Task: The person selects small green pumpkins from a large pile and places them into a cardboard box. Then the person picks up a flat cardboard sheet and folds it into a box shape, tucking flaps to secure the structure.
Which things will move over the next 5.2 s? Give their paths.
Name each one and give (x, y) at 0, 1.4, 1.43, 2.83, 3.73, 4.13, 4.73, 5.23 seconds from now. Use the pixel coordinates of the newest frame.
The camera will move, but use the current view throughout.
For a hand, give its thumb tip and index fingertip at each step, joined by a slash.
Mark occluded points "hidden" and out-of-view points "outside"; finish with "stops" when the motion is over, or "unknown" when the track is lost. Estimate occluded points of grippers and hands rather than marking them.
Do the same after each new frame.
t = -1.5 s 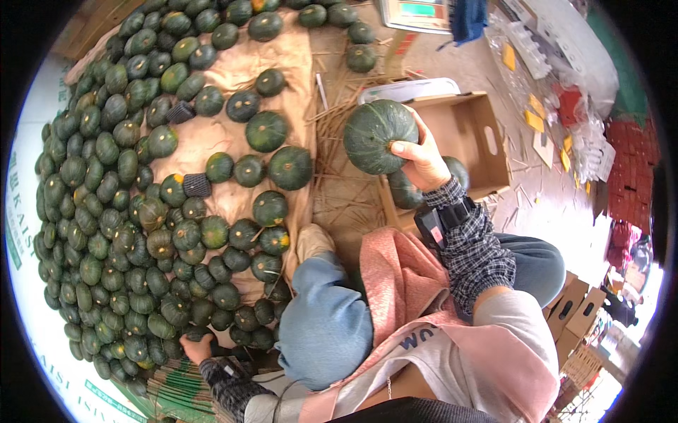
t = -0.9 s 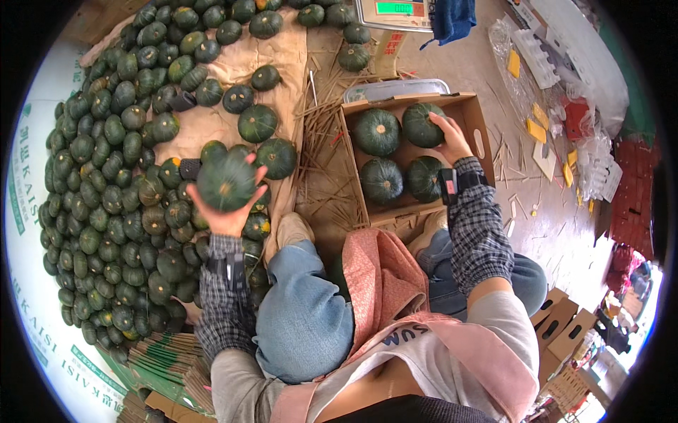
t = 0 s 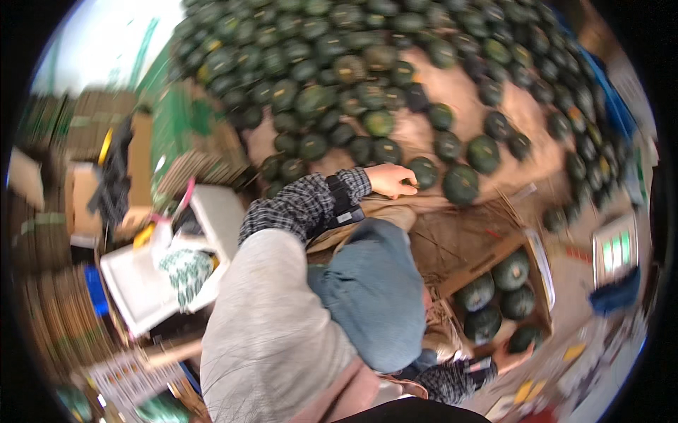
dark green pumpkin: (524, 338) (535, 332) (533, 332) hidden hidden hidden hidden (540, 326)
green pumpkin with yellowish patch: hidden hidden hidden hidden (277, 79) (277, 79) (278, 76) (440, 128)
dark pumpkin with yellow spot: hidden (308, 83) (308, 83) (287, 74) (349, 95) (349, 95) (349, 95) hidden
round lighter green pumpkin: hidden (286, 60) (287, 59) (319, 97) (319, 97) (319, 97) (319, 97) hidden
left hand: (415, 194)/(414, 186) (298, 69)/(297, 50) (297, 69)/(296, 50) (296, 78)/(273, 71) (309, 109)/(272, 90) (276, 99)/(271, 90) (284, 80)/(270, 73) (408, 72)/(449, 101)
right hand: (528, 343)/(529, 339) (558, 327)/(569, 334) (557, 326)/(568, 332) (543, 320)/(549, 319) (542, 302)/(547, 302) (543, 306)/(547, 304) (546, 297)/(548, 297) (478, 208)/(503, 188)

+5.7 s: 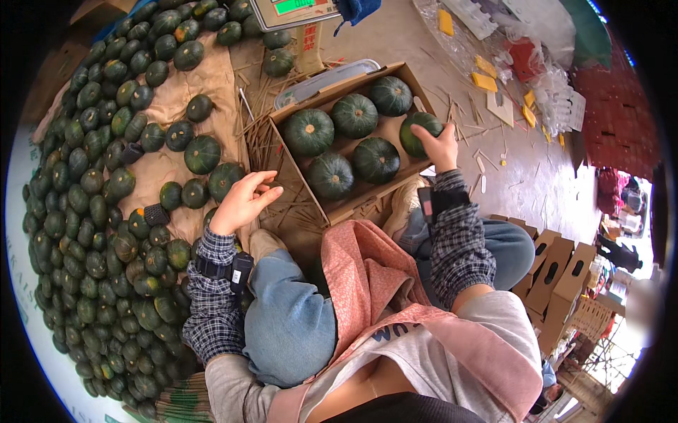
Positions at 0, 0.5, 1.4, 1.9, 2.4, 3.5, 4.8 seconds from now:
dark green pumpkin: (355, 115) (355, 115) (340, 122) (331, 128) (596, 116) hidden hidden
dark green pumpkin: (391, 95) (391, 95) (377, 95) (362, 95) (628, 114) hidden hidden
green pumpkin with yellowish patch: (422, 134) (413, 134) (404, 133) (398, 119) (626, 180) hidden hidden
cardboard box of pumpkins: (358, 140) (358, 140) (358, 143) (377, 153) (586, 182) hidden (535, 378)
left hand: (279, 189)/(276, 174) (235, 146)/(233, 133) (284, 137)/(267, 136) (265, 157)/(277, 155) (542, 77)/(532, 76) (190, 153)/(189, 133) outside
right hand: (415, 127)/(436, 126) (460, 145)/(464, 136) (366, 203)/(372, 190) (383, 185)/(378, 177) (563, 258)/(578, 256) (594, 321)/(596, 329) (390, 107)/(350, 99)

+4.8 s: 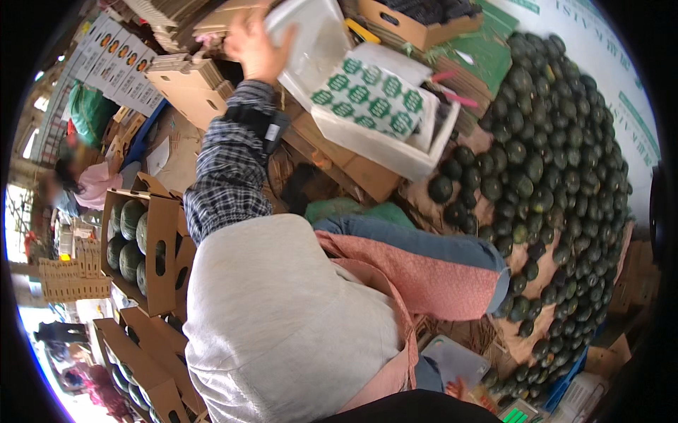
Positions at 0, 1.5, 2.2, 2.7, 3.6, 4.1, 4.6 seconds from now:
stack of flat cardboard sheets: (196, 93) (220, 101) (218, 109) (218, 115) (209, 95) (205, 98) (213, 107)
left hand: (297, 27)/(266, 2) (219, 53)/(206, 45) (221, 73)/(208, 70) (226, 69)/(216, 66) (232, 68)/(226, 62) (249, 69)/(209, 59) (230, 80)/(204, 71)
right hand: (456, 387)/(472, 375) (484, 361)/(479, 358) (485, 354)/(477, 352) (487, 351)/(484, 350) (493, 348)/(485, 346) (481, 343)/(479, 342) (480, 343)/(477, 343)

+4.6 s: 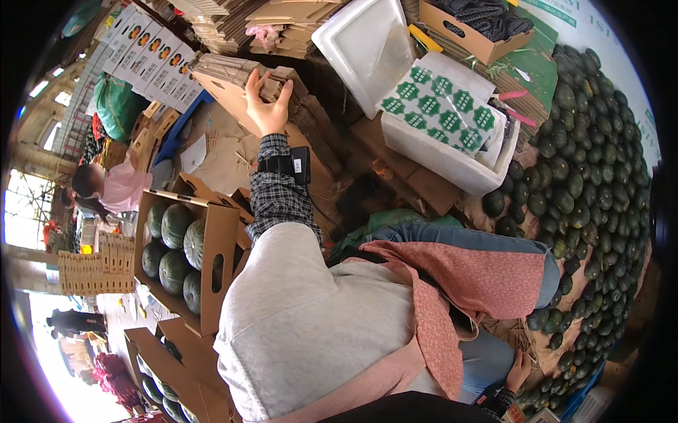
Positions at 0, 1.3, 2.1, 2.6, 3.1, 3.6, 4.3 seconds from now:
stack of flat cardboard sheets: (281, 111) (342, 129) hidden hidden (574, 391) (588, 350) (605, 343)
foldable cardboard box sheet: hidden hidden hidden hidden (564, 386) (572, 348) (586, 339)
left hand: (291, 81)/(259, 70) (283, 26)/(230, 53) unknown
right hand: (520, 352)/(517, 352) (387, 183)/(419, 118) (545, 281)/(560, 246) (541, 346)/(554, 337) (528, 382)/(531, 393) outside unknown

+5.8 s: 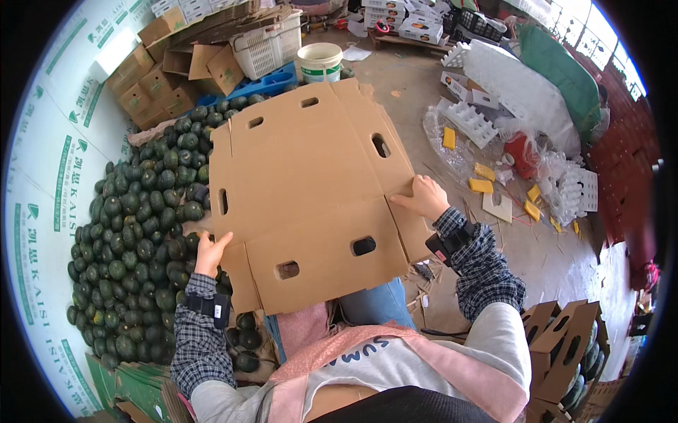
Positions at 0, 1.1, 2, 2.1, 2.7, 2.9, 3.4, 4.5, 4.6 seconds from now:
stack of flat cardboard sheets: (312, 196) (389, 108) stops
foldable cardboard box sheet: (312, 196) (313, 202) (328, 218) (330, 223) (341, 223) (343, 221) (335, 206) (349, 259) (348, 262)
left hand: (230, 229)/(211, 225) (198, 234)/(206, 235) (199, 258)/(182, 232) (203, 258)/(185, 234) (258, 307)/(252, 293) (254, 297)/(242, 277) (277, 315)/(291, 287) (233, 218)/(240, 217) (235, 215)/(236, 214)
right hand: (394, 199)/(416, 187) (402, 173)/(420, 179) (449, 166)/(438, 180) (447, 170)/(438, 186) (435, 333)/(417, 298) (411, 289)/(418, 283) (376, 291)/(370, 276) (400, 181)/(382, 200) (399, 187)/(390, 204)

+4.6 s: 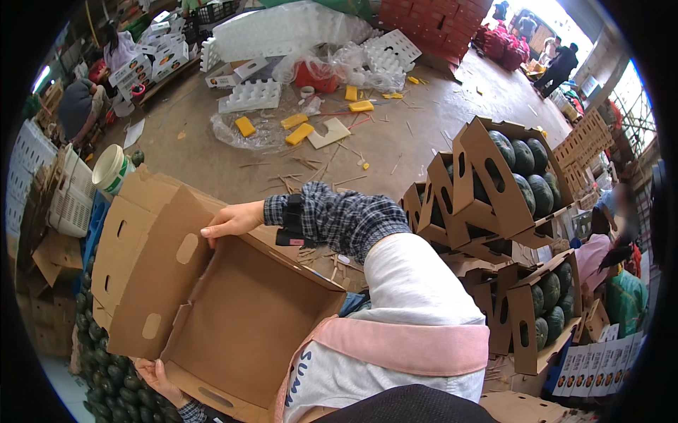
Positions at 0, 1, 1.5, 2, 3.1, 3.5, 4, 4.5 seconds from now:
foldable cardboard box sheet: (242, 312) (247, 325) (246, 321) (244, 315) (244, 305) (240, 305) (239, 309) (242, 312)
left hand: (155, 358)/(155, 357) (163, 342)/(138, 329) (157, 349)/(165, 333) (156, 358)/(160, 332) (151, 357)/(167, 341) (151, 363)/(173, 342) (150, 355)/(167, 336) (166, 354)/(145, 343)
right hand: (206, 230)/(220, 243) (239, 229)/(233, 209) (234, 207)/(227, 204) (196, 177)/(207, 186) (228, 224)/(225, 215) (226, 214)/(216, 203) (212, 225)/(209, 221) (217, 196)/(215, 200)

